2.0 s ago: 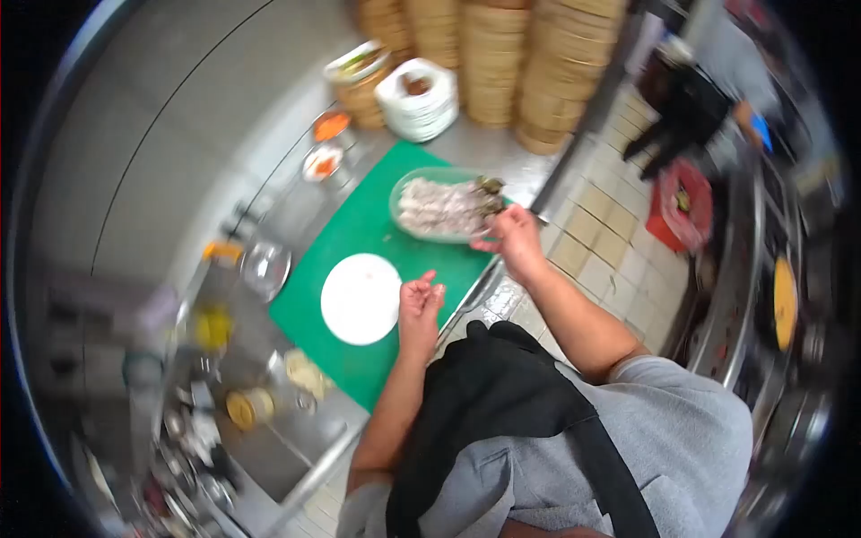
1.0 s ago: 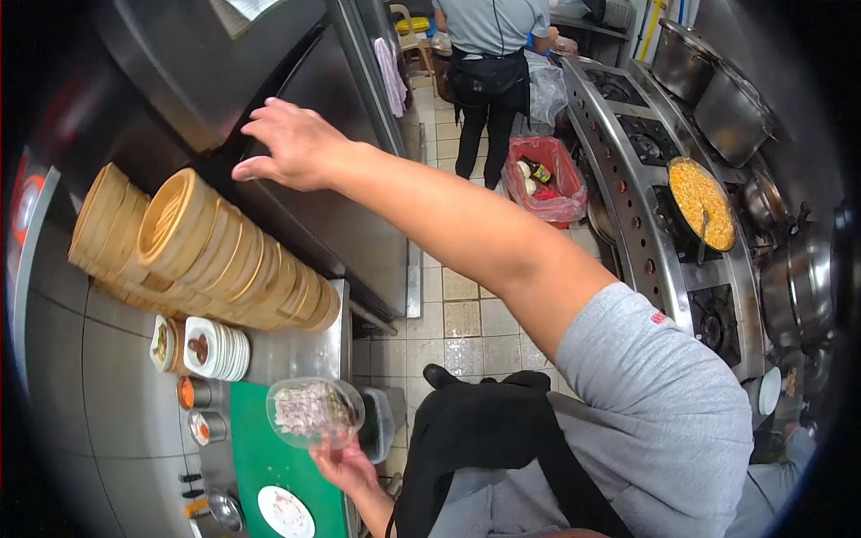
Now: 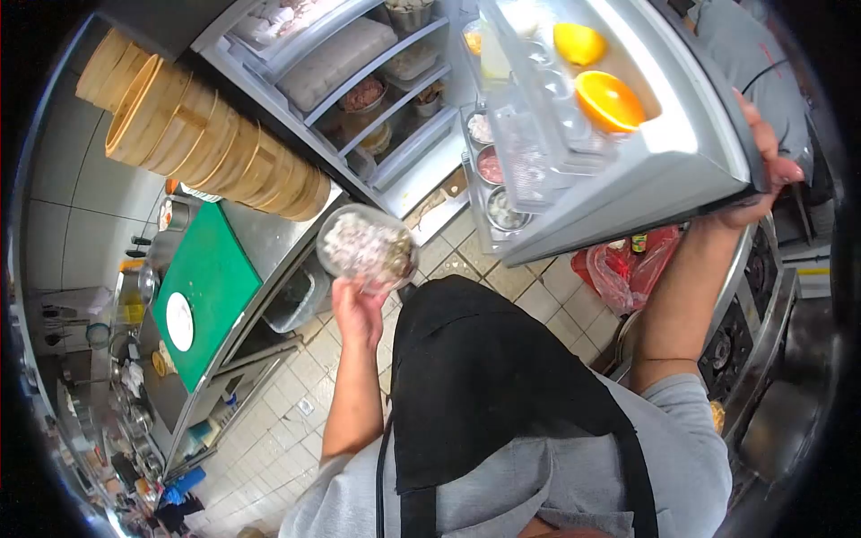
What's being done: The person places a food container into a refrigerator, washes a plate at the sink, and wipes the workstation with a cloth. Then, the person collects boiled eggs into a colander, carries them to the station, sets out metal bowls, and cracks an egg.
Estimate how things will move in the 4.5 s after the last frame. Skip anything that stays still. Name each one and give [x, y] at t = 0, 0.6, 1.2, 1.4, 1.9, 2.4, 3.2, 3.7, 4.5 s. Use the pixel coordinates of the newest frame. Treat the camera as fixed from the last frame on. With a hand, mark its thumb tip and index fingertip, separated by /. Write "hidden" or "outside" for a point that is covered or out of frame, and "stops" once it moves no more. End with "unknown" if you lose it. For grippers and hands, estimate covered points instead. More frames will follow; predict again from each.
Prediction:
clear plastic food container: [366, 247] [481, 118] [440, 74] [443, 72] [444, 70] [444, 70] hidden hidden hidden
refrigerator door: [605, 134] hidden hidden hidden hidden hidden [283, 400] hidden hidden
round white plate: [179, 321] [179, 321] [179, 321] [179, 321] [179, 321] [179, 321] [179, 321] [195, 325] [174, 379]
left hand: [356, 281]/[354, 278] [462, 152]/[459, 150] [422, 93]/[418, 92] [438, 91]/[433, 89] [447, 180]/[442, 182] [396, 378]/[387, 374] [264, 437]/[265, 429] [293, 500]/[298, 494] [180, 451]/[183, 443]

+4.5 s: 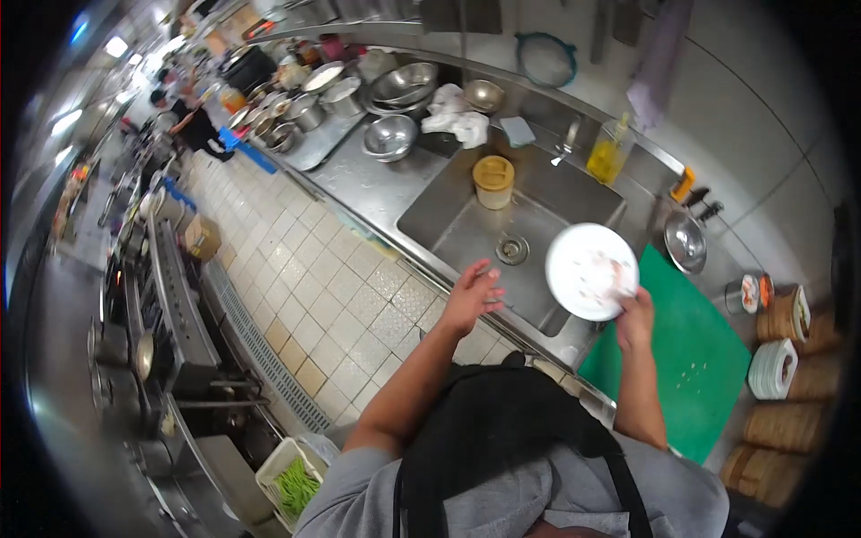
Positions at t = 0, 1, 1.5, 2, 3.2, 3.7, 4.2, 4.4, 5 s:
round white plate: [592, 270] [477, 213] [553, 216] [566, 207] [489, 203] [508, 216] [545, 205] [527, 213] [546, 201]
small steel bowl: [685, 242] [685, 242] [685, 242] [685, 242] [555, 215] [498, 267] stops
beige wiping cloth: [602, 278] [602, 278] [602, 278] [602, 278] [602, 278] [602, 278] [670, 317] [701, 384] [646, 264]
left hand: [491, 275]/[488, 266] [460, 187]/[467, 190] [536, 192]/[538, 193] [558, 186]/[559, 181] [485, 182]/[484, 181] [512, 196]/[513, 193] [552, 186]/[551, 179] [533, 192]/[533, 186] [551, 180]/[547, 177]
right hand: [619, 297]/[627, 281] [565, 168]/[573, 156] [576, 222]/[573, 228] [555, 199]/[569, 189] [553, 229]/[552, 224] [568, 251]/[577, 240] [677, 322]/[688, 302] [706, 381]/[716, 378] [655, 279]/[663, 265]

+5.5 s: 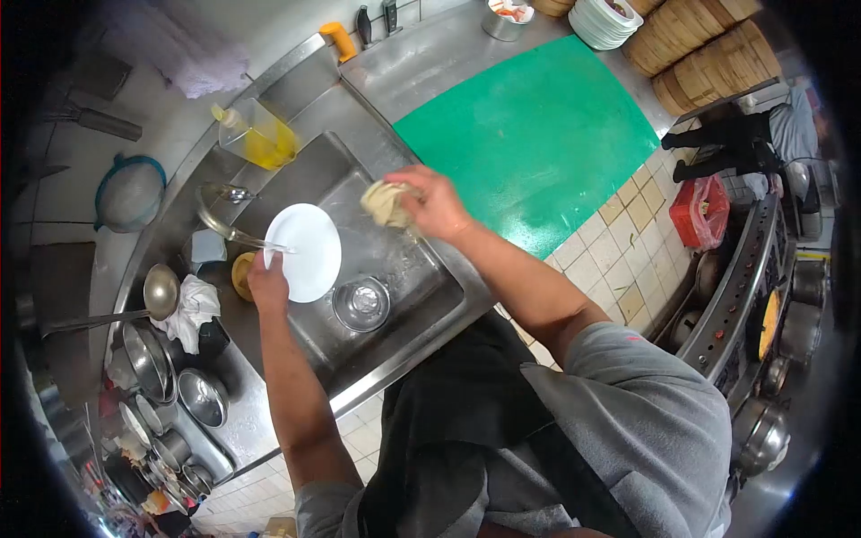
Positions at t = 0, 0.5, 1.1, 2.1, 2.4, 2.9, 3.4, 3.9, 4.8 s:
round white plate: [303, 252] [313, 229] [333, 270] [515, 143] [535, 144] [527, 146] [527, 146] [527, 146] hidden
beige wiping cloth: [389, 203] [419, 143] [452, 226] [452, 226] [452, 226] [452, 226] [452, 226] [452, 226] hidden
left hand: [276, 254]/[273, 248] [283, 234]/[272, 230] [292, 293]/[298, 287] [238, 201]/[252, 198] [234, 191]/[253, 194] [266, 226]/[261, 231] [336, 393]/[328, 384] [341, 496]/[339, 492] [410, 502]/[415, 501]
right hand: [417, 183]/[406, 170] [396, 175]/[386, 166] [344, 264]/[344, 242] [539, 145]/[544, 133] [562, 148]/[565, 140] [565, 139]/[566, 124] [386, 322]/[374, 312] [290, 406]/[278, 399] [134, 389]/[130, 383]

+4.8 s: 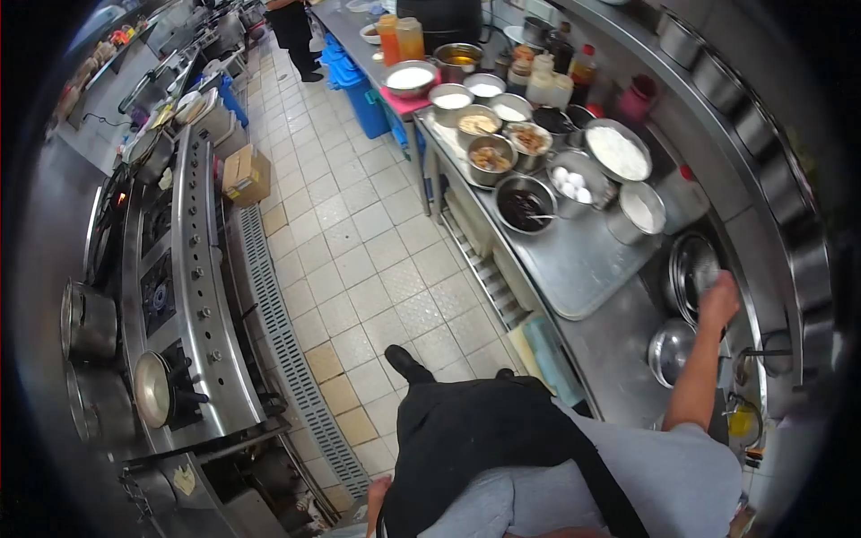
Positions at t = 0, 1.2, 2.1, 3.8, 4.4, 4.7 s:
perforated steel colander: [698, 273] [237, 154] [228, 149] [210, 40] [211, 42] [216, 24]
left hand: [389, 470]/[388, 473] [228, 171]/[220, 173] [228, 145]/[224, 155] [207, 44]/[204, 45] [209, 44]/[206, 45] [214, 28]/[211, 28]
right hand: [719, 283]/[720, 276] [277, 98]/[280, 97] [321, 68]/[327, 69] [280, 46]/[282, 48] [258, 21]/[256, 22] outside

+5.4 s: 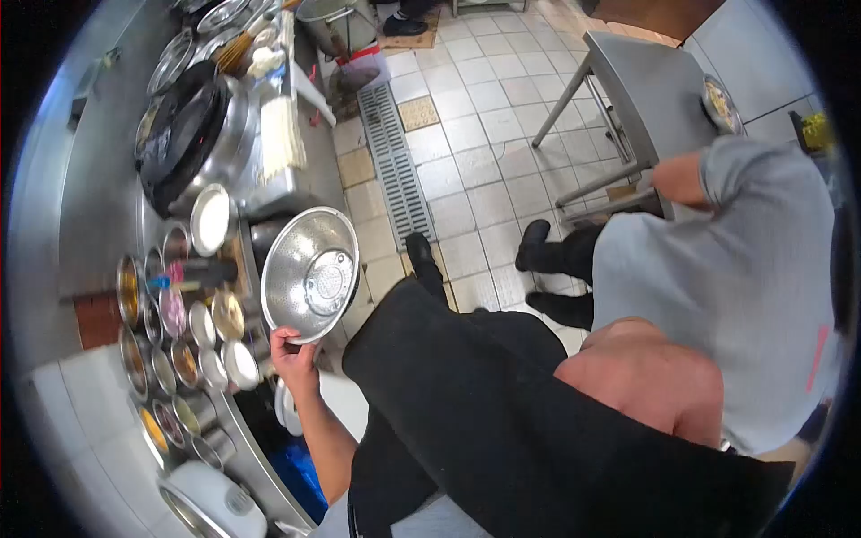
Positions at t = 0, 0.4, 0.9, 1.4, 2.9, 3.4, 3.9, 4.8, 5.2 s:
perforated steel colander: [309, 274] [348, 49] [394, 2] outside outside outside outside outside outside
left hand: [313, 336]/[295, 333] [319, 97]/[305, 87] [380, 24]/[368, 17] outside outside outside outside outside outside
right hand: [651, 471]/[624, 491] outside/[602, 8] outside [564, 33]/[568, 43] [622, 17]/[626, 23] outside outside outside outside

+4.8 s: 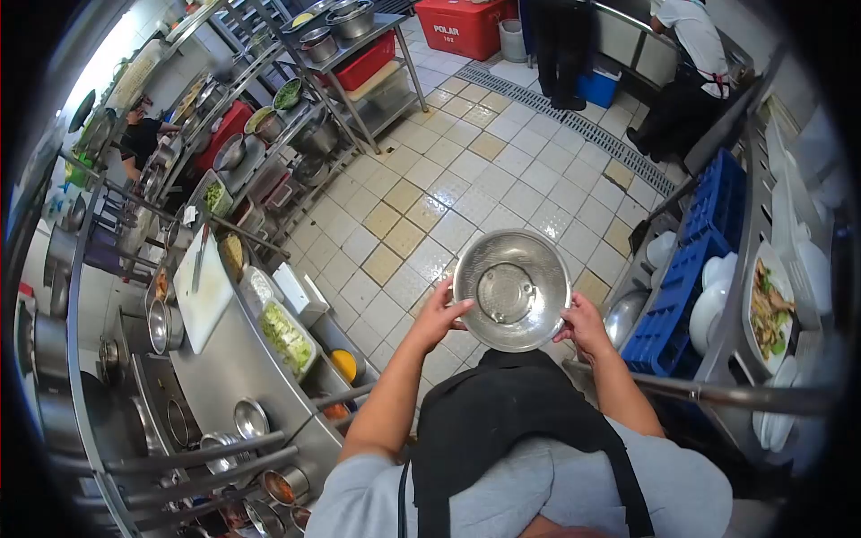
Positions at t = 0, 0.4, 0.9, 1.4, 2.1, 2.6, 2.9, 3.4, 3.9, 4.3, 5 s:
perforated steel colander: [511, 289] [499, 222] [500, 170] [571, 210] [587, 246] [607, 248] [627, 239] [628, 222] [625, 220] [625, 226] [611, 262]
large steel mixing bowl: [624, 319] [624, 319] [624, 319] [625, 320] [627, 321] [632, 311] [636, 302] [647, 294] [652, 306] [647, 287] [647, 287]
left hand: [470, 303]/[452, 273] [468, 237]/[466, 220] [471, 171]/[471, 165] [548, 197]/[556, 192] [575, 229]/[580, 228] [593, 235]/[599, 234] [610, 229]/[615, 227] [610, 214]/[613, 211] [606, 211]/[610, 208] [607, 214]/[611, 212] [597, 246]/[605, 245]
right hand: [562, 310]/[557, 297] [568, 244]/[564, 243] [557, 366]/[556, 366] [560, 324]/[559, 327] [597, 341]/[594, 338] [605, 322]/[611, 325] [615, 305]/[622, 316] [635, 287]/[637, 293] [632, 301]/[637, 302] [621, 272]/[627, 274] [608, 342]/[624, 345]

